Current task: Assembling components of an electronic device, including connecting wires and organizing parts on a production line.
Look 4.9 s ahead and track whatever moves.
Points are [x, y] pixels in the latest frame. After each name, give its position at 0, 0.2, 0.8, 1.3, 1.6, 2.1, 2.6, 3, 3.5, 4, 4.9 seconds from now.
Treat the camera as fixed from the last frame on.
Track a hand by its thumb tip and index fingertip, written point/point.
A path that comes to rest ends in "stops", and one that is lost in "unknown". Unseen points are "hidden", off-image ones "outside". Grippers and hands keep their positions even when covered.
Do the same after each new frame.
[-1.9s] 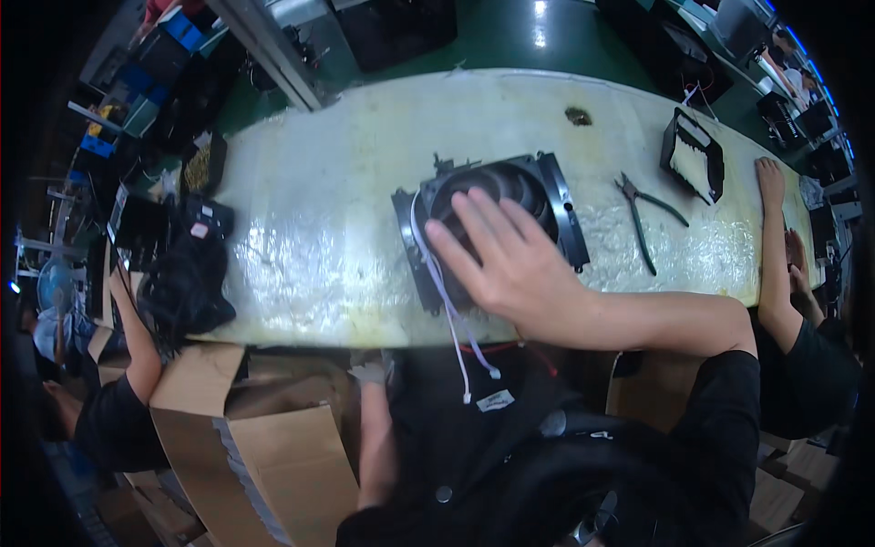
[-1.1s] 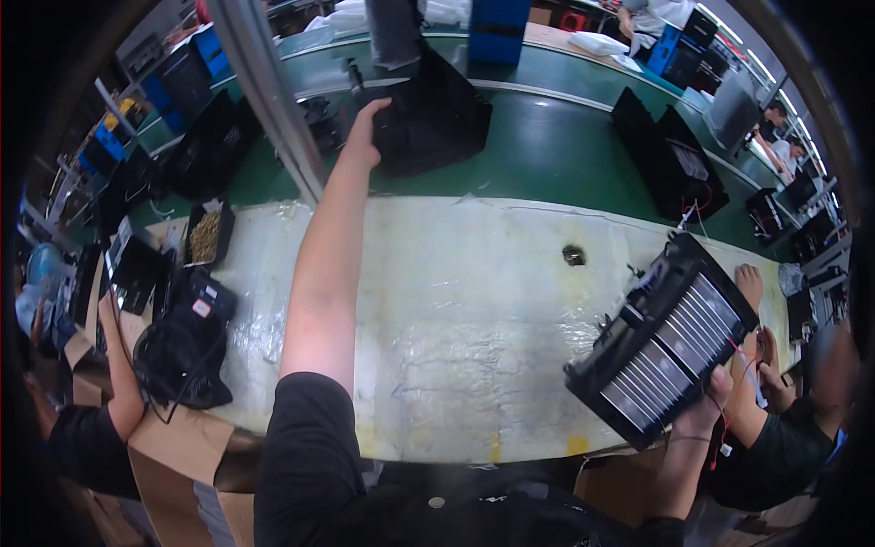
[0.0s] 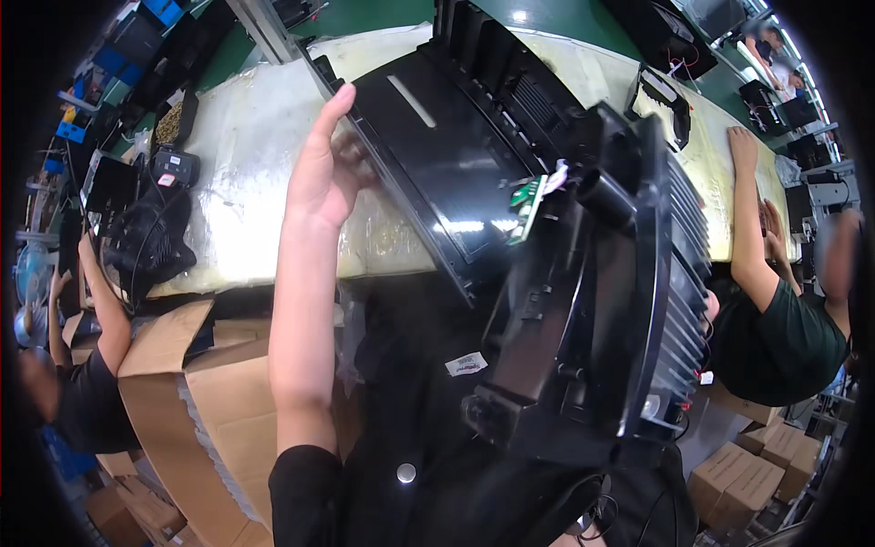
black fan and heatsink module: [602, 294] [598, 293] [578, 237] [557, 240] [545, 240] [518, 232] [480, 175] [480, 153] [501, 58] outside outside
black plastic housing: [444, 150] [452, 134] [448, 137] [437, 142] [427, 154] [440, 163] [453, 182] [473, 154] [496, 42] outside [569, 1]
left hand: [339, 97]/[358, 112] [374, 122]/[378, 121] [395, 175]/[359, 148] [384, 173]/[367, 145] [372, 183]/[369, 157] [358, 142]/[367, 136] [346, 74]/[373, 83] [378, 163]/[405, 158] [419, 2]/[447, 8] outside [453, 79]/[441, 92]
right hand: [691, 298]/[644, 262] [669, 266]/[622, 245] [629, 207]/[586, 182] [612, 227]/[574, 196] [609, 231]/[571, 203] [581, 229]/[552, 207] [558, 264]/[518, 245] [661, 141]/[640, 126] outside/[546, 11] outside outside

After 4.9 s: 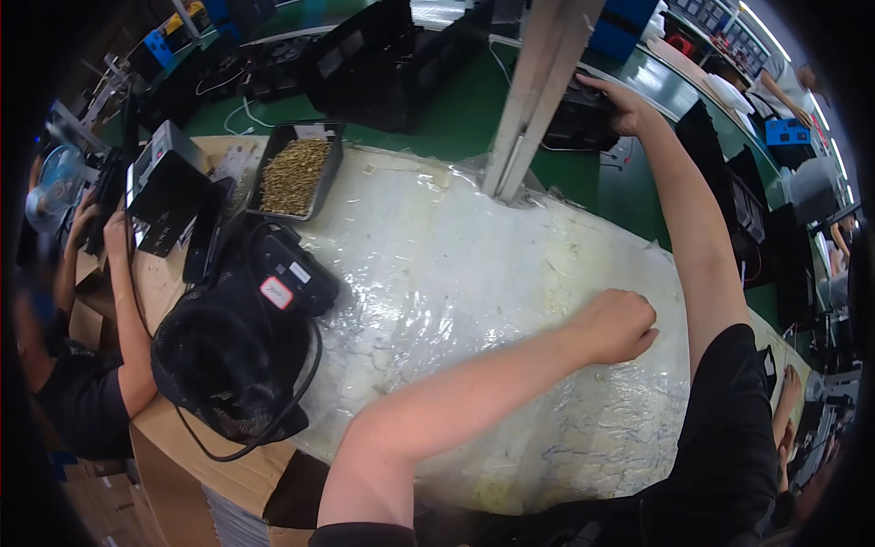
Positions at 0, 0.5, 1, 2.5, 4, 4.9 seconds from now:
black fan and heatsink module: [577, 112] [651, 105] [767, 437] [631, 425] [623, 433] [623, 433]
white zip tie: hidden hidden hidden hidden [689, 456] [620, 474]
left hand: [652, 334]/[632, 336] [681, 301]/[669, 253] [706, 454]/[708, 350] [587, 423]/[586, 394] [578, 456]/[577, 429] [577, 471]/[584, 443]
right hand: [580, 75]/[568, 93] [672, 104]/[667, 104] [775, 428]/[776, 394] [753, 359]/[758, 363] [726, 442]/[728, 420] [632, 469]/[634, 458]

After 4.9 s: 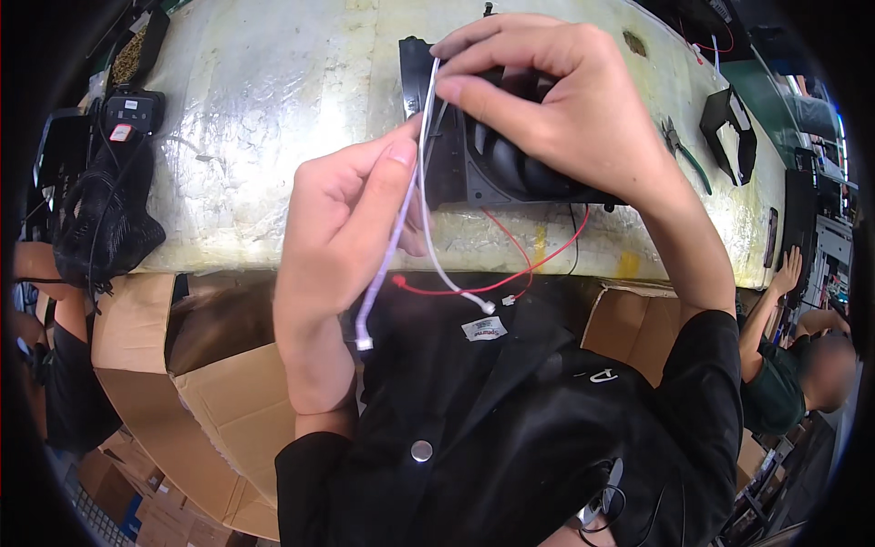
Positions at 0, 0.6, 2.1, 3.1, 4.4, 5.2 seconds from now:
white zip tie: [443, 103] [419, 123] [433, 128] [449, 140] [444, 125] [417, 132]
left hand: [407, 148]/[428, 126] [407, 165]/[396, 125] [432, 153]/[399, 95] [447, 158]/[445, 127] [422, 146]/[431, 117] [408, 142]/[415, 128]
right hand: [461, 87]/[453, 68] [450, 124]/[451, 107] [455, 114]/[435, 106] [472, 134]/[479, 126] [432, 236]/[417, 248] [497, 306]/[490, 283]

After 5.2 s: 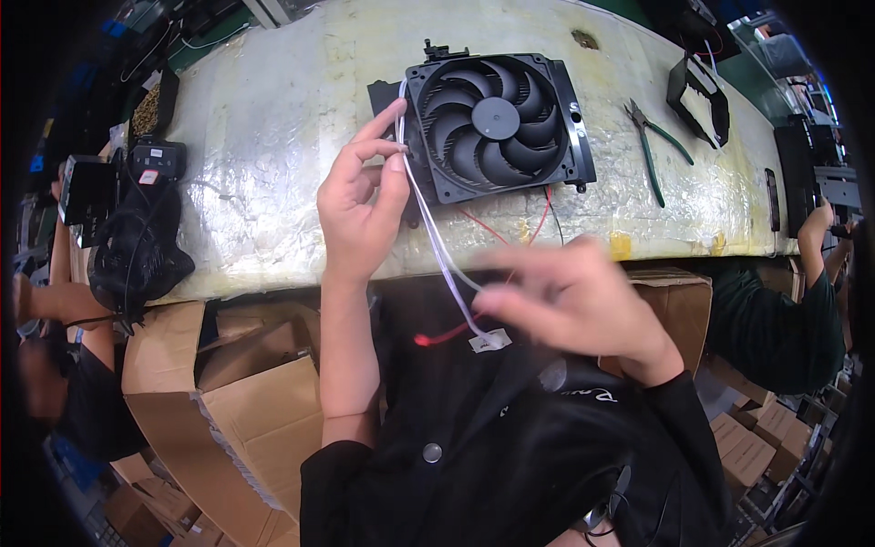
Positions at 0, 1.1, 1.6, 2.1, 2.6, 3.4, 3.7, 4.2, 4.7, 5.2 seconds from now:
black fan and heatsink module: [489, 126] [489, 126] [489, 126] [489, 126] [489, 126] [489, 126] [489, 126] [489, 126] [488, 138] [512, 110]
green-handled cutting pliers: [648, 138] [656, 143] [505, 155] [475, 153] [462, 157] [652, 144] stops
left hand: [397, 160]/[402, 148] [395, 159]/[391, 145] [387, 155]/[385, 150] [395, 156]/[389, 148] [397, 149]/[391, 139] [355, 311]/[353, 307] [368, 316]/[364, 313] [379, 271]/[364, 259] [398, 368]/[407, 358] outside
right hand: [491, 293]/[483, 273] [656, 167]/[677, 141] [593, 172]/[533, 98] [564, 172]/[487, 112] [536, 168]/[485, 124] [656, 147]/[672, 119] [639, 132]/[654, 95] [507, 234]/[458, 165] [536, 235]/[442, 179] [534, 148]/[513, 98]

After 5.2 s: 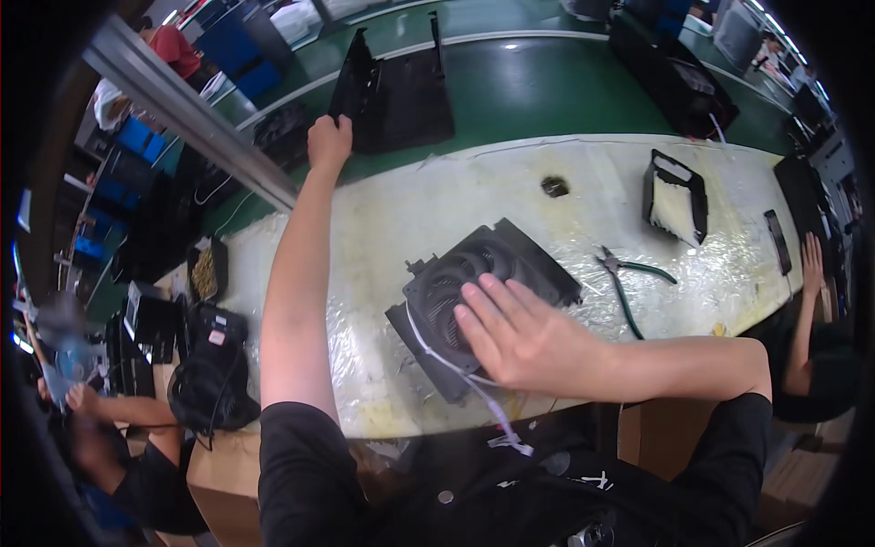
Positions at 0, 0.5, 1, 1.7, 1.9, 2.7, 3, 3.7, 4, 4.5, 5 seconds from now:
black fan and heatsink module: [481, 308] [654, 293] [645, 356] [563, 332] [559, 334] [544, 333] [533, 332] [524, 71] [531, 68] stops
black plastic housing: [396, 93] [470, 157] [490, 288] [453, 291] [453, 289] [495, 316] [504, 314] [518, 77] stops
black fan and heatsink module: [284, 134] [284, 134] [284, 134] [284, 134] [284, 134] [284, 134] [284, 134] [284, 134] [284, 134] [347, 110] [357, 68]
left hand: [346, 113]/[336, 126] [437, 176]/[401, 110] [412, 285]/[355, 277] [424, 362]/[390, 305] [419, 371]/[392, 310] [447, 372]/[407, 327] [437, 370]/[420, 330] [486, 48]/[469, 46] [331, 79]/[293, 102] [353, 104]/[311, 135] [355, 93]/[331, 107]
right hand: [498, 341]/[475, 306] [710, 327]/[685, 265] [721, 347]/[682, 328] [626, 332]/[580, 317] [616, 339]/[581, 316] [691, 360]/[679, 339] [587, 212]/[562, 223] [575, 48]/[563, 56] [598, 23]/[592, 26] [609, 64]/[605, 53] [552, 65]/[543, 13]

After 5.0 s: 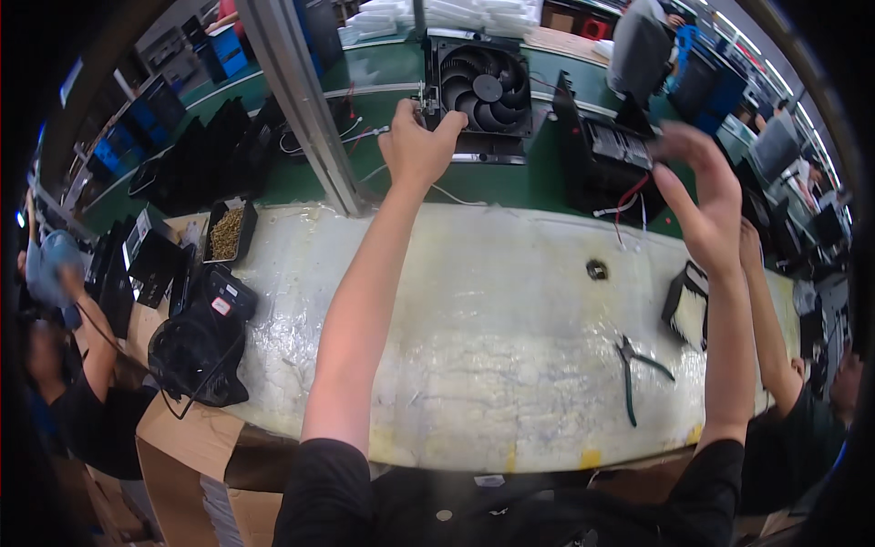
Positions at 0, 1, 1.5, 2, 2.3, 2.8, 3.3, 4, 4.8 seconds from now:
black fan and heatsink module: [479, 96] [531, 423] [512, 407] [508, 415] stops
white zip tie: hidden hidden hidden [705, 280] [648, 355] [458, 398] [460, 415] [448, 433] [458, 428]
left hand: [461, 118]/[428, 121] [451, 445]/[448, 421] [441, 410]/[441, 383] [436, 419]/[441, 392] [432, 435]/[434, 407] [440, 441]/[447, 416] [446, 445]/[455, 423] [437, 448]/[442, 429] [451, 443]/[452, 420]
right hand: [661, 173]/[668, 123] [563, 426]/[588, 346] [693, 295]/[697, 294] [704, 292]/[707, 293] [656, 352]/[645, 338] [461, 388]/[458, 380] [465, 403]/[455, 391] [470, 430]/[463, 420] [472, 421]/[453, 403]

